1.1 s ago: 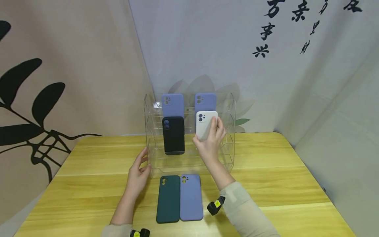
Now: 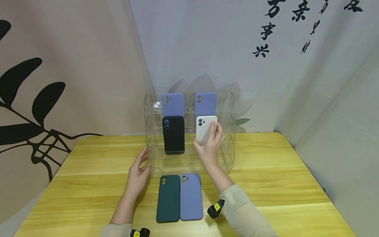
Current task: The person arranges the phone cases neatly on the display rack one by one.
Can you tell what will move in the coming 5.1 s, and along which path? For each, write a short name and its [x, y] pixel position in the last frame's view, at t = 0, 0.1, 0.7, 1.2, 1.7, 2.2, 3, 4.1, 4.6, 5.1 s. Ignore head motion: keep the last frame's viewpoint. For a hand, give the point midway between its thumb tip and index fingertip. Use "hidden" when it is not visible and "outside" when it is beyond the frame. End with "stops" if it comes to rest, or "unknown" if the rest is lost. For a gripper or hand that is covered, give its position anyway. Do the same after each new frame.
lavender phone case: [191, 196] [191, 196] [191, 196] [191, 196] [191, 196] [191, 197] [193, 196] [195, 191] [197, 175] [191, 161]
right hand: [202, 130] [202, 130] [200, 143] [191, 168] [186, 182] [184, 186] [186, 185] [190, 179] [191, 165] [187, 151]

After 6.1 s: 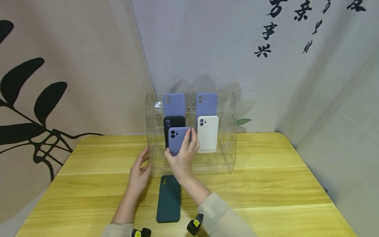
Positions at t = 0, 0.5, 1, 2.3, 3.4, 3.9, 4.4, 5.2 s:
lavender phone case: [179, 147] [177, 151] [176, 153] [176, 157] stops
right hand: [175, 139] [172, 142] [171, 144] [171, 150] [171, 161] [171, 177] [168, 187] [166, 190]

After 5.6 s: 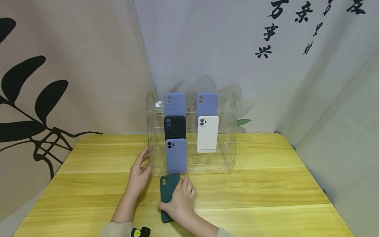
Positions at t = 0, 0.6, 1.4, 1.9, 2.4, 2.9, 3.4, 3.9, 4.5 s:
dark green phone case: [171, 197] [174, 196] [176, 196] [181, 187] [188, 173] [200, 157] [212, 148] [214, 149] hidden
right hand: [167, 189] [168, 188] [171, 191] [176, 182] [185, 169] [197, 153] [209, 144] [211, 144] unknown

